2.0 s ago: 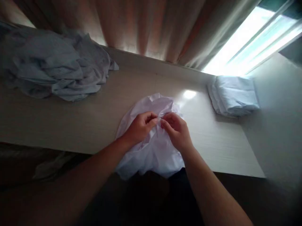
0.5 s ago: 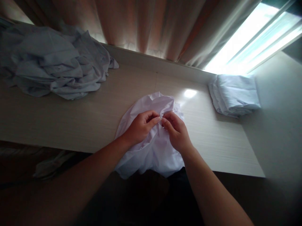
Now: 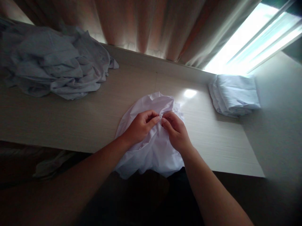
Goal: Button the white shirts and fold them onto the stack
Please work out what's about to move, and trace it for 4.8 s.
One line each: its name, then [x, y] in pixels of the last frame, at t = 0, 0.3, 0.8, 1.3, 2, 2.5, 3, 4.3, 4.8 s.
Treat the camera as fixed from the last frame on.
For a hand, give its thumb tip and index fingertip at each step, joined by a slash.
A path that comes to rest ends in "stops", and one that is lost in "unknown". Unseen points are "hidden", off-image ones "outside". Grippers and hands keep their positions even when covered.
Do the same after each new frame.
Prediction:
left hand: [161, 117]/[161, 121] [162, 119]/[161, 122] [162, 117]/[159, 122] [162, 117]/[153, 124] [164, 121]/[155, 126] [161, 117]/[150, 122] [158, 112]/[149, 119] [166, 131]/[158, 135] [164, 127]/[164, 127]
right hand: [162, 120]/[162, 122] [162, 120]/[162, 123] [161, 120]/[163, 128] [162, 120]/[164, 128] [164, 119]/[166, 126] [163, 120]/[165, 127] [163, 120]/[165, 127] [171, 114]/[169, 119] [168, 116]/[166, 119]

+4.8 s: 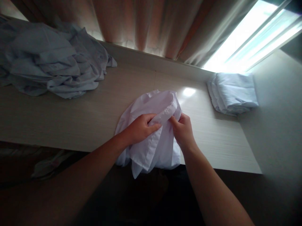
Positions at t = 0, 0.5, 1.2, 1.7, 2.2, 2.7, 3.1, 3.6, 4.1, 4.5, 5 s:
left hand: [163, 125]/[163, 126] [165, 125]/[166, 124] [164, 126]/[164, 125] [155, 120]/[155, 121] [143, 106]/[143, 109] [152, 121]/[149, 126] [159, 119]/[157, 120] [158, 115]/[157, 120] [160, 112]/[160, 115] [161, 118]/[160, 120] [160, 119]/[159, 119]
right hand: [167, 114]/[165, 118] [166, 115]/[164, 119] [165, 114]/[164, 120] [167, 118]/[172, 124] [172, 127]/[178, 131] unknown

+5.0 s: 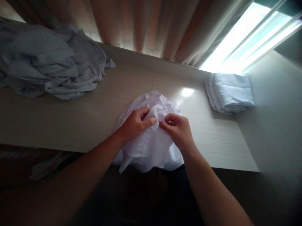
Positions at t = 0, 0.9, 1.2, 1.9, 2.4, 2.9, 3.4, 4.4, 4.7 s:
right hand: [158, 124]/[163, 124] [161, 122]/[163, 120] [160, 123]/[160, 122] [164, 118]/[161, 118] [162, 121]/[161, 119] stops

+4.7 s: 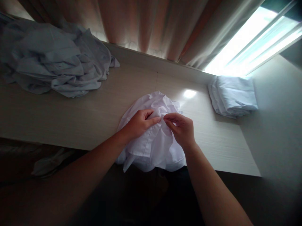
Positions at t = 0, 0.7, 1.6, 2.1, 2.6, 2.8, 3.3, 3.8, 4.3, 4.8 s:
left hand: [162, 119]/[160, 121] [164, 122]/[161, 121] [165, 123]/[165, 124] [165, 123]/[164, 124] [166, 125]/[165, 125] [166, 126]/[165, 125] [164, 123]/[160, 127] [160, 120]/[158, 125] stops
right hand: [164, 121]/[163, 119] [164, 124]/[163, 122] [165, 125]/[165, 122] [165, 125]/[165, 122] [165, 127]/[165, 124] [165, 127]/[165, 124] [163, 127]/[163, 123] [161, 123]/[162, 123] stops

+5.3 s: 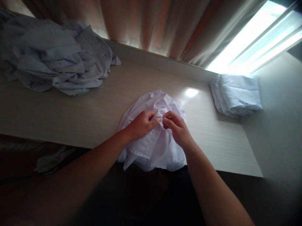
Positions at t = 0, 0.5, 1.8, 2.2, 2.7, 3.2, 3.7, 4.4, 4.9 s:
left hand: [162, 119]/[161, 123] [163, 119]/[160, 123] [162, 116]/[159, 121] [160, 112]/[157, 120] [157, 110]/[151, 119] [138, 123]/[129, 120] [143, 94]/[146, 101] [154, 104]/[152, 104] [147, 107]/[148, 110]
right hand: [163, 119]/[166, 123] [164, 119]/[165, 122] [163, 121]/[164, 125] [165, 120]/[167, 124] [167, 120]/[169, 123] [182, 110]/[182, 113] [141, 149]/[145, 147] [180, 107]/[174, 109] [170, 111]/[168, 111]

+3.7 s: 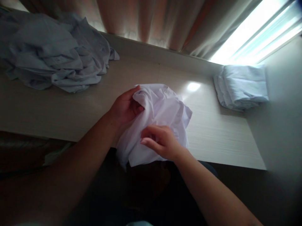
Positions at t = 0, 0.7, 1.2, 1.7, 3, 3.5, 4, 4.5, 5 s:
white button-up shirt: [155, 122] [156, 126] [158, 126] stops
left hand: [142, 89]/[145, 95] [154, 98]/[152, 98] [147, 102]/[147, 105] [145, 98]/[143, 103] [154, 105]/[153, 109] [155, 109]/[153, 111] [159, 112]/[157, 116] stops
right hand: [141, 143]/[145, 141] [181, 100]/[175, 103] [170, 105]/[168, 105] [150, 125]/[149, 120] [161, 111]/[160, 114] [162, 111]/[166, 114] [163, 112]/[166, 116] [162, 113]/[162, 115] [165, 115]/[159, 111]

